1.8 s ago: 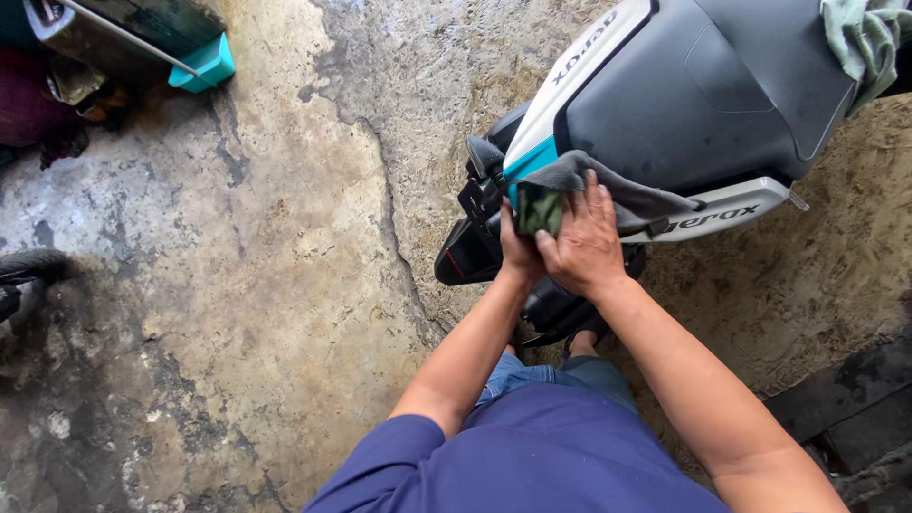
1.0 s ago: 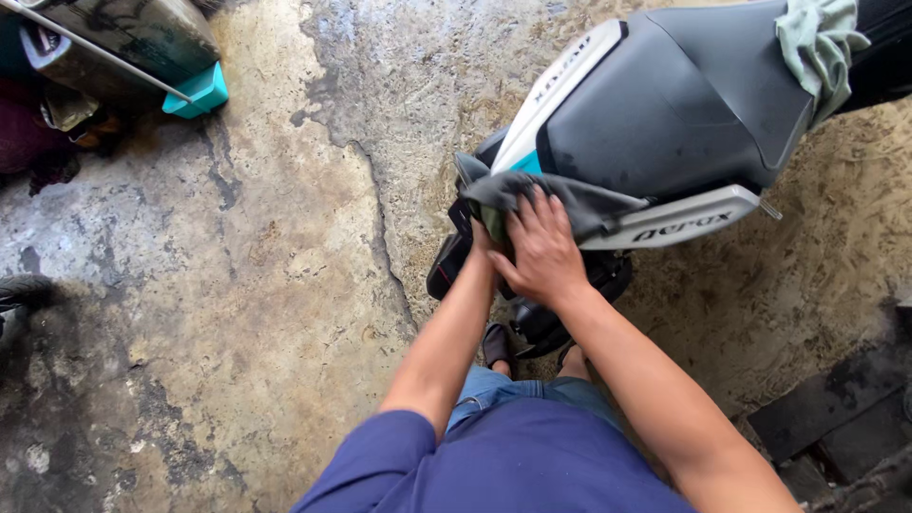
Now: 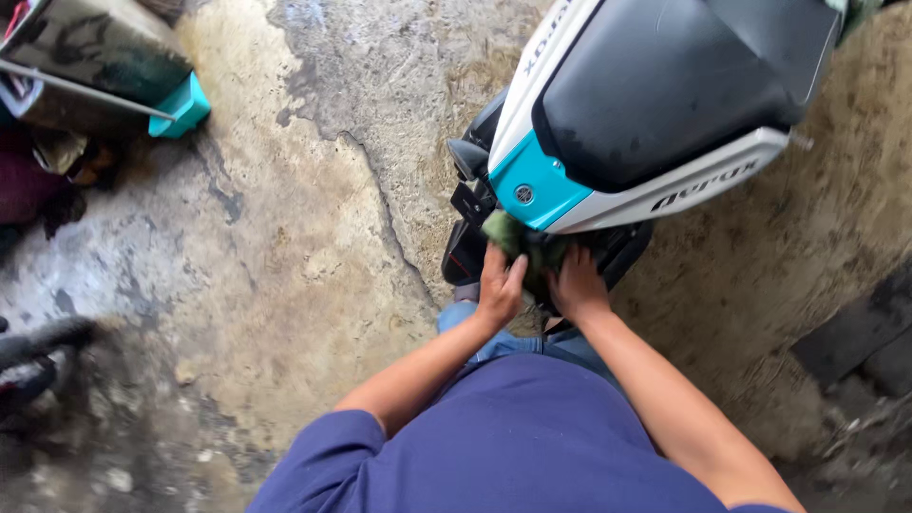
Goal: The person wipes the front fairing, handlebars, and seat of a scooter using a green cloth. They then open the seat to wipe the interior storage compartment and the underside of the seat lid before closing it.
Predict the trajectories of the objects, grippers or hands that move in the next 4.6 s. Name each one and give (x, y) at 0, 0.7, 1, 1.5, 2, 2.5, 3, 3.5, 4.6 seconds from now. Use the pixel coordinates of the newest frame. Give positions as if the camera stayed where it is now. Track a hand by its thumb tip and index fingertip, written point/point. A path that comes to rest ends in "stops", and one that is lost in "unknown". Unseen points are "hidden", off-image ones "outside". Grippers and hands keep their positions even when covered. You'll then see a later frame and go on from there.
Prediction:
green and grey cloth: (524, 248) (491, 236) (454, 154) (465, 189) (462, 204) (474, 196) (446, 151) (444, 155) (582, 234)
left hand: (525, 258)/(515, 229) (456, 232)/(467, 222) (449, 170)/(450, 149) (476, 136)/(466, 142) (439, 172)/(448, 167) (487, 136)/(479, 146) (431, 150)/(457, 147) (428, 137)/(466, 135) (553, 233)/(550, 204)
right hand: (556, 272)/(575, 249) (526, 254)/(546, 236) (451, 206)/(468, 173) (466, 216)/(480, 198) (480, 235)/(491, 211) (478, 216)/(490, 207) (452, 140)/(467, 124) (447, 167)/(469, 142) (626, 239)/(629, 226)

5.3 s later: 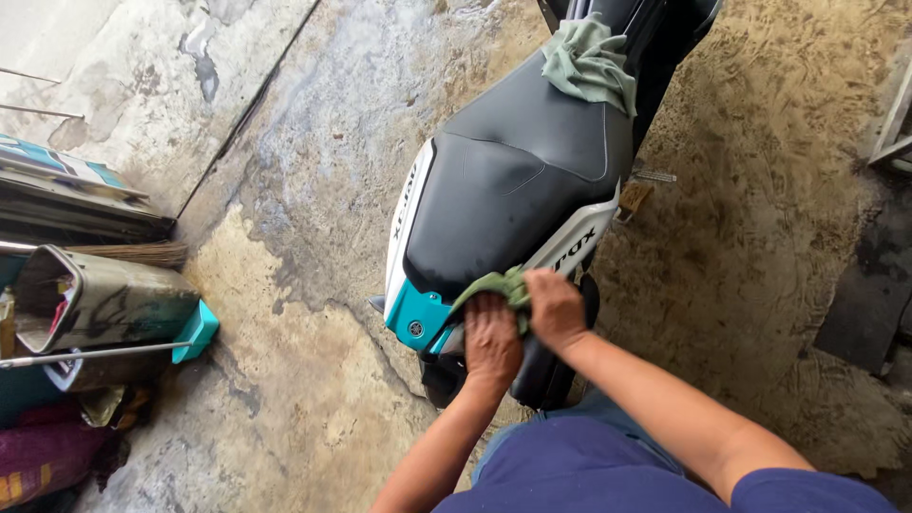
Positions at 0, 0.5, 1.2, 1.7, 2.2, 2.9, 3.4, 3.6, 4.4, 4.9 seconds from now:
green and grey cloth: (499, 289) (452, 352) (496, 362) (417, 422) (541, 263) (561, 249) (644, 141) (687, 79) (699, 9) (649, 20)
left hand: (510, 323)/(498, 289) (474, 360)/(445, 342) (444, 376)/(425, 365) (365, 435)/(372, 421) (535, 311)/(525, 274) (560, 279)/(562, 244) (643, 169)/(644, 154) (658, 95)/(658, 80) (676, 18)/(669, 14) (628, 30)/(626, 27)
right hand: (533, 285)/(526, 271) (484, 332)/(478, 325) (558, 345)/(551, 342) (499, 372)/(497, 375) (569, 293)/(550, 272) (606, 231)/(622, 184) (654, 139)/(651, 126) (692, 83)/(681, 69) outside outside

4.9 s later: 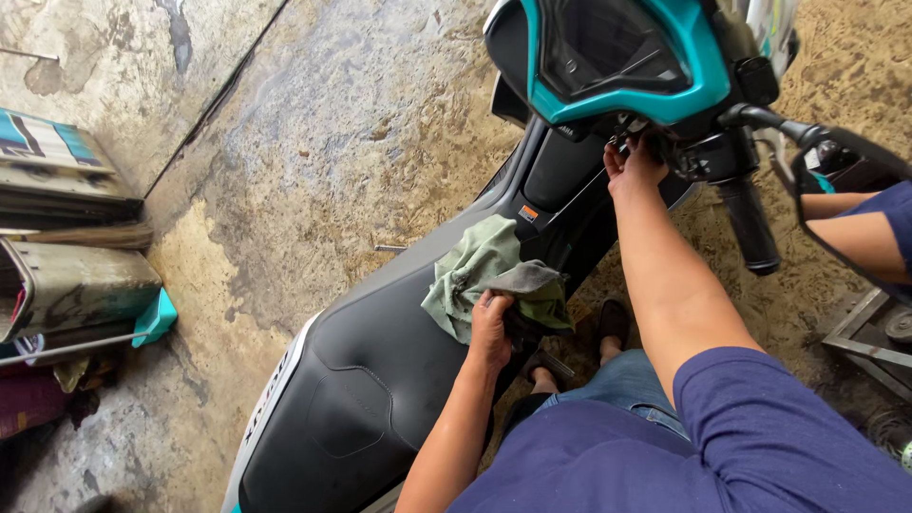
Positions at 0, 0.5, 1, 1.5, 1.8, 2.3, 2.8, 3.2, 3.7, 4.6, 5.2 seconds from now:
green and grey cloth: (533, 295) (472, 343) (439, 371) (397, 456) outside outside outside outside outside (435, 491) (468, 441)
pale mint cloth: (473, 274) (473, 274) (479, 263) (477, 282) (380, 479) outside outside outside (411, 471) (501, 357) (501, 423)
black scooter seat: (363, 388) (363, 388) (363, 388) (363, 388) (363, 388) (381, 378) (349, 356) (501, 287) (555, 163) (508, 231) (508, 231)
left hand: (507, 301)/(508, 293) (447, 359)/(437, 356) (403, 412)/(358, 393) (353, 498)/(333, 441) (400, 512)/(365, 476) outside outside outside (379, 494)/(387, 455) (388, 440)/(397, 408) (434, 395)/(450, 381)
right hand: (648, 133)/(644, 140) (618, 149)/(613, 168) (472, 285)/(502, 248) (476, 317)/(489, 307) (404, 492)/(399, 486) (448, 418)/(438, 434) (464, 413)/(443, 431) (578, 311)/(533, 334) (711, 146)/(642, 153) (501, 348)/(498, 343) (495, 399)/(496, 376)

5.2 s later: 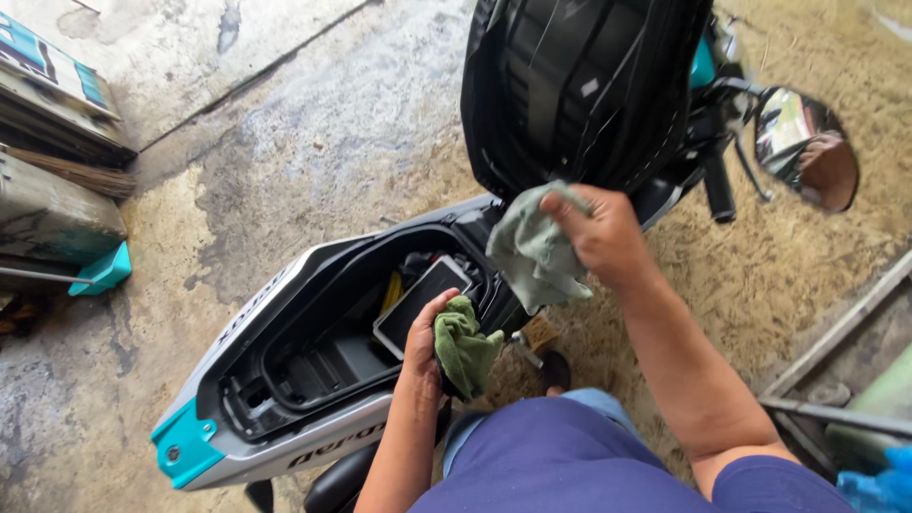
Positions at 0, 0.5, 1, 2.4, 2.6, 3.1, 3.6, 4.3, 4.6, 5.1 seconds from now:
green and grey cloth: (465, 349) (512, 317) (485, 301) (239, 441) (248, 425) (356, 385) (412, 362) (260, 385) (263, 414) (274, 397)
pale mint cloth: (537, 245) outside hidden hidden hidden hidden hidden hidden hidden hidden
left hand: (443, 297)/(458, 291) (469, 269)/(483, 263) (454, 258)/(468, 255) (185, 478)/(179, 466) (232, 448)/(219, 441) (320, 432)/(308, 431) (384, 415)/(377, 403) (259, 405)/(237, 386) (269, 435)/(249, 411) (241, 408)/(241, 404)
right hand: (547, 199)/(538, 208) outside outside (299, 437)/(298, 422) (272, 464)/(261, 444) (358, 421)/(347, 402) (443, 385)/(432, 367) (279, 404)/(277, 371) (298, 418)/(283, 388) (334, 384)/(320, 356)

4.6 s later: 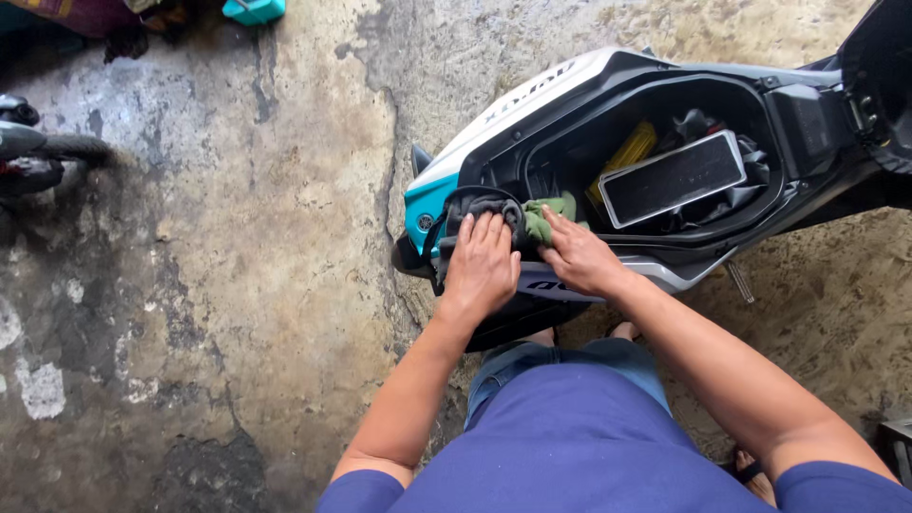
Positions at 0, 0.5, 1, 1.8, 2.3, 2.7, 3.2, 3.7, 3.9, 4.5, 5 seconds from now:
green and grey cloth: (510, 221) (527, 208) (543, 153) (601, 116) (639, 91) (636, 69) (645, 78) (623, 122) (568, 155) (587, 154) (584, 222)
left hand: (521, 246)/(503, 212) (504, 205)/(501, 201) (476, 193)/(466, 188) (556, 166)/(558, 131) (579, 170)/(571, 126) (561, 161)/(563, 124) (580, 201)/(542, 199) (587, 217)/(553, 226) (586, 216)/(557, 220) (561, 192)/(555, 193) (597, 197)/(579, 206)
right hand: (539, 241)/(531, 202) (588, 223)/(579, 186) (567, 153)/(574, 133) (634, 108)/(628, 100) (672, 94)/(667, 84) (637, 91)/(654, 60) (627, 100)/(623, 101) (625, 121)/(611, 120) (579, 138)/(558, 138) (603, 147)/(586, 155) (578, 234)/(568, 245)

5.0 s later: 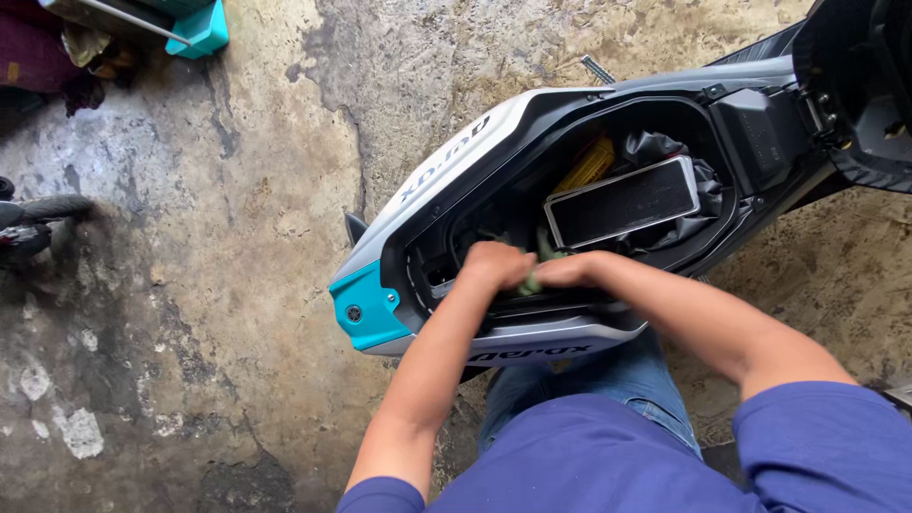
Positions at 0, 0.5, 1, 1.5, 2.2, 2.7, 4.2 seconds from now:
green and grey cloth: (532, 271) (524, 272) (489, 248) (496, 272) (582, 272) (525, 316) (565, 295)
left hand: (533, 256)/(520, 261) (484, 242)/(488, 244) (428, 226)/(452, 224) (480, 241)/(496, 234) (519, 284)/(519, 264) (556, 287)/(556, 248) (556, 294)/(534, 290)
right hand: (530, 280)/(525, 285) (534, 285)/(520, 281) (492, 270)/(473, 256) (505, 278)/(490, 267) (630, 277)/(610, 239) (568, 264)/(559, 248) (572, 290)/(572, 300)

